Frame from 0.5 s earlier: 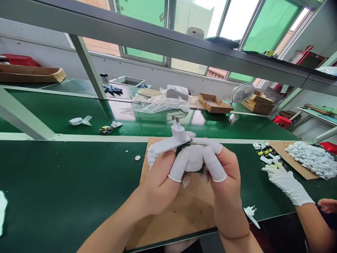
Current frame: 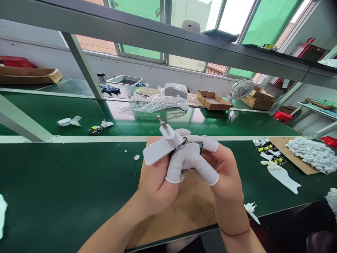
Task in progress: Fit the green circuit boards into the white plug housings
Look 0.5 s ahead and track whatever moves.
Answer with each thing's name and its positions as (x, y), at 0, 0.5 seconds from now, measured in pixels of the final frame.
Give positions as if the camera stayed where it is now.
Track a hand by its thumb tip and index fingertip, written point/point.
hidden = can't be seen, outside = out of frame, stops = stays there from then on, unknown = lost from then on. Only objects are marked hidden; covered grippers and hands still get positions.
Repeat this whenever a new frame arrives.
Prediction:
right hand: (187, 153)/(178, 140) (178, 170)/(175, 141)

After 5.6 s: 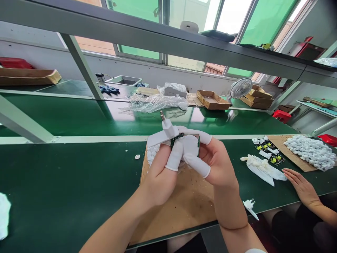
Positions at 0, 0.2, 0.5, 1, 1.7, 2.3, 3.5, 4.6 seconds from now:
green circuit board with white plug: (178, 141) (179, 141) (180, 143) (193, 156) (159, 146) (119, 134) (163, 141) (179, 148)
green circuit board with white plug: (249, 207) (249, 207) (249, 207) (230, 204) (205, 201) (205, 228) stops
right hand: (173, 161)/(171, 134) (177, 157)/(171, 133) (181, 163)/(177, 135) (224, 179)/(241, 151) (202, 198)/(202, 181) (192, 151)/(193, 151) (174, 158)/(177, 157) (184, 185)/(182, 154)

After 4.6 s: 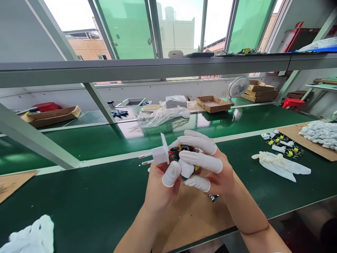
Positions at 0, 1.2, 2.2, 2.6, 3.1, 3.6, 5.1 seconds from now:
green circuit board with white plug: (176, 155) (179, 154) (187, 154) (188, 155) (187, 163) (187, 165) (198, 129)
white putty pad: (186, 169) (187, 175) (192, 165) (188, 163) (187, 170) (187, 173) hidden
left hand: (175, 163)/(176, 168) (180, 168)/(176, 171) (188, 161)/(190, 166) (180, 153)/(186, 165) (193, 168)/(190, 162) (176, 151)/(186, 147) (177, 150)/(173, 143)
right hand: (184, 184)/(176, 158) (183, 177)/(174, 159) (185, 182)/(194, 136) (185, 177)/(187, 143) (178, 199)/(185, 152) (177, 198)/(184, 161) (193, 122)/(196, 125)

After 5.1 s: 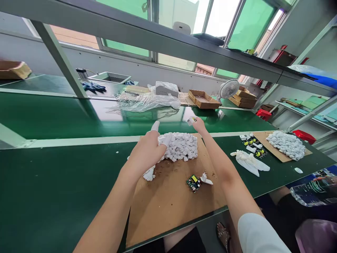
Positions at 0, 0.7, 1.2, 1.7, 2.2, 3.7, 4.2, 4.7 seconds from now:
green circuit board with white plug: (192, 121) (165, 133) stops
green circuit board with white plug: (197, 182) (195, 184) (182, 152) (113, 120) (151, 126) (187, 140) (188, 142) (172, 138)
white putty pad: hidden hidden hidden hidden hidden (186, 148) (187, 149) (182, 143)
left hand: (168, 140)/(163, 132) (187, 173)/(181, 179) (197, 145)/(196, 141) (117, 113)/(124, 104) (149, 118)/(157, 113) (190, 141)/(189, 134) (195, 141)/(189, 148) (189, 136)/(187, 141)
right hand: (185, 113)/(187, 117) (209, 184)/(206, 182) (199, 141)/(192, 124) (184, 144)/(179, 140) (187, 128)/(186, 125) (180, 142)/(175, 138) (189, 143)/(181, 131) (183, 153)/(179, 129)

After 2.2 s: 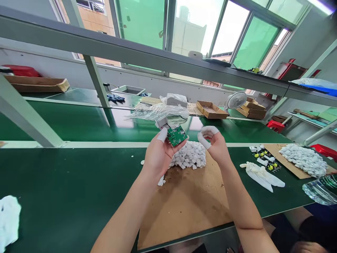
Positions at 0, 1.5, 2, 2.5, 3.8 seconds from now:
green circuit board with white plug: (174, 132) (196, 145) (196, 147) (190, 142) (192, 142)
left hand: (166, 126)/(173, 122) (204, 146)/(201, 141) (208, 147)/(201, 153) (203, 142)/(199, 147) (193, 139)/(192, 140)
right hand: (197, 136)/(196, 134) (194, 147)/(189, 144) (201, 149)/(194, 138) (196, 157)/(192, 136) (201, 148)/(189, 136)

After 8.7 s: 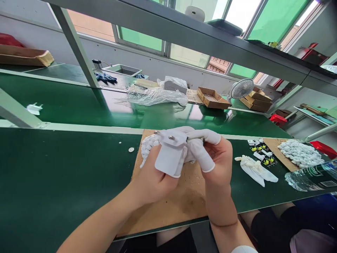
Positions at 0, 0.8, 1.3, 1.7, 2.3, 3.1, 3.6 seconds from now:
green circuit board with white plug: (179, 148) (171, 139) (175, 135) (176, 135) (177, 133) (177, 136) (170, 136)
white putty pad: (189, 152) (184, 144) (186, 140) (187, 141) (187, 141) (187, 142) (182, 141)
right hand: (185, 140)/(181, 140) (175, 143)/(173, 139) (180, 142)/(175, 127) (187, 149)/(178, 127) (193, 132)/(178, 128) (185, 141)/(178, 131) (181, 151)/(173, 131)

